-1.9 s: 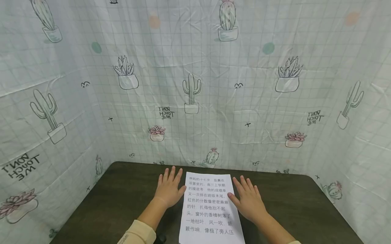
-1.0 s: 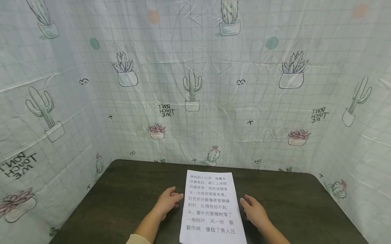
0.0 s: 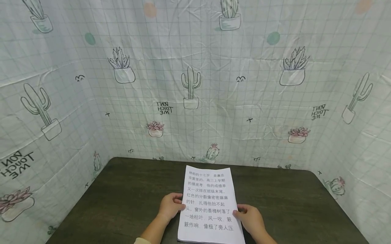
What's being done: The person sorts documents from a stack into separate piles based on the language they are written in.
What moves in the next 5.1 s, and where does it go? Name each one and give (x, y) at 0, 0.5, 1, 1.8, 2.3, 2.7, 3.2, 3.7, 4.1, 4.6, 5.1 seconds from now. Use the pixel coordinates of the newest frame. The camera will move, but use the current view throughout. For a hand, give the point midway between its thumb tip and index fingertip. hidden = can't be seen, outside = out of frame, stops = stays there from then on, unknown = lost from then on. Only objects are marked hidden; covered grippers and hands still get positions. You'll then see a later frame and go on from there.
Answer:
white sheet with Chinese text: (209, 200) (208, 198) (208, 191) (236, 185) (260, 184) (271, 186) (277, 198) (276, 203) stops
left hand: (190, 200) (190, 199) (189, 194) (213, 185) (236, 184) (248, 186) (256, 200) (260, 209) (261, 208) (246, 195) (210, 178)
right hand: (241, 208) (242, 209) (242, 202) (271, 194) (297, 195) (310, 196) (316, 206) (322, 211) (322, 211) (306, 195) (274, 184)

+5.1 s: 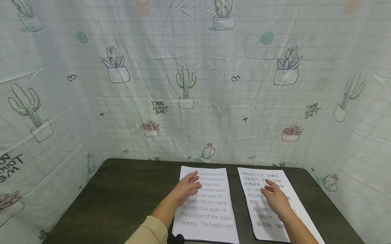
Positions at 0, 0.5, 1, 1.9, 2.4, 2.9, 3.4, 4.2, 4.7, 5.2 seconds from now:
white sheet with English text: (205, 200) (205, 200) (205, 200) (204, 198) (204, 197) (205, 189) (192, 178) (161, 179) (151, 181) (145, 183)
left hand: (206, 178) (180, 177) (181, 190) (186, 199) (187, 195) (186, 190) (172, 182) (141, 181) (130, 183) (124, 185)
right hand: (270, 182) (243, 183) (240, 194) (237, 206) (236, 206) (239, 198) (227, 185) (196, 184) (184, 187) (176, 192)

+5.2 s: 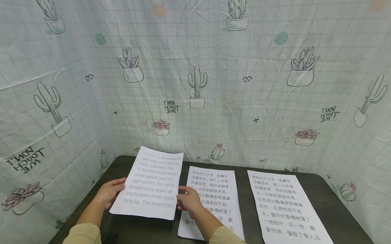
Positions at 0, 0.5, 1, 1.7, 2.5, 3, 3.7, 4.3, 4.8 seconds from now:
white sheet with English text: (154, 181) (152, 184) (151, 188) stops
left hand: (134, 182) (132, 184) (132, 186) (131, 184) (136, 180) (158, 180) (183, 183) (190, 184) (189, 191)
right hand: (184, 191) (182, 194) (181, 196) (178, 198) (182, 193) (196, 190) (223, 191) (242, 194) (247, 201)

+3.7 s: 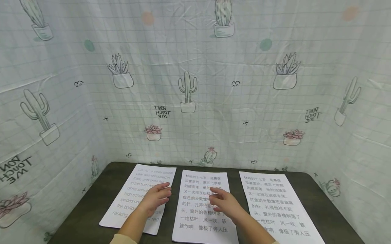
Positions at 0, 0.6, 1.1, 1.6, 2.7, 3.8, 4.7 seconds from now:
white sheet with Chinese text: (205, 204) (205, 204) (205, 204) (205, 204) (205, 203) (206, 194) (225, 188)
left hand: (177, 187) (183, 188) (183, 195) (184, 201) (186, 203) (188, 195) (204, 192)
right hand: (216, 192) (234, 195) (240, 202) (239, 209) (238, 210) (239, 203) (260, 199)

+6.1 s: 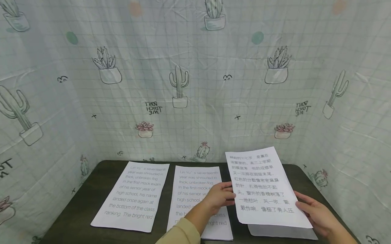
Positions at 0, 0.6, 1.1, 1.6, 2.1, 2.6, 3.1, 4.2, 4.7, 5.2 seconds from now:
white sheet with Chinese text: (260, 184) (266, 194) (266, 198) stops
left hand: (241, 188) (249, 195) (252, 206) (254, 207) (248, 202) (228, 194) (204, 186) (174, 191) (176, 198) (181, 200)

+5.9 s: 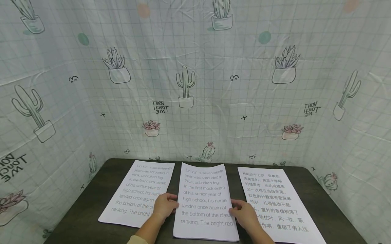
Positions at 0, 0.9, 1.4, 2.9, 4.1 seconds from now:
white sheet with English text: (205, 199) (204, 198) (204, 197) (176, 183) (147, 183)
left hand: (185, 199) (185, 198) (186, 197) (157, 187) (127, 185)
right hand: (237, 205) (236, 207) (237, 205) (211, 189) (179, 190)

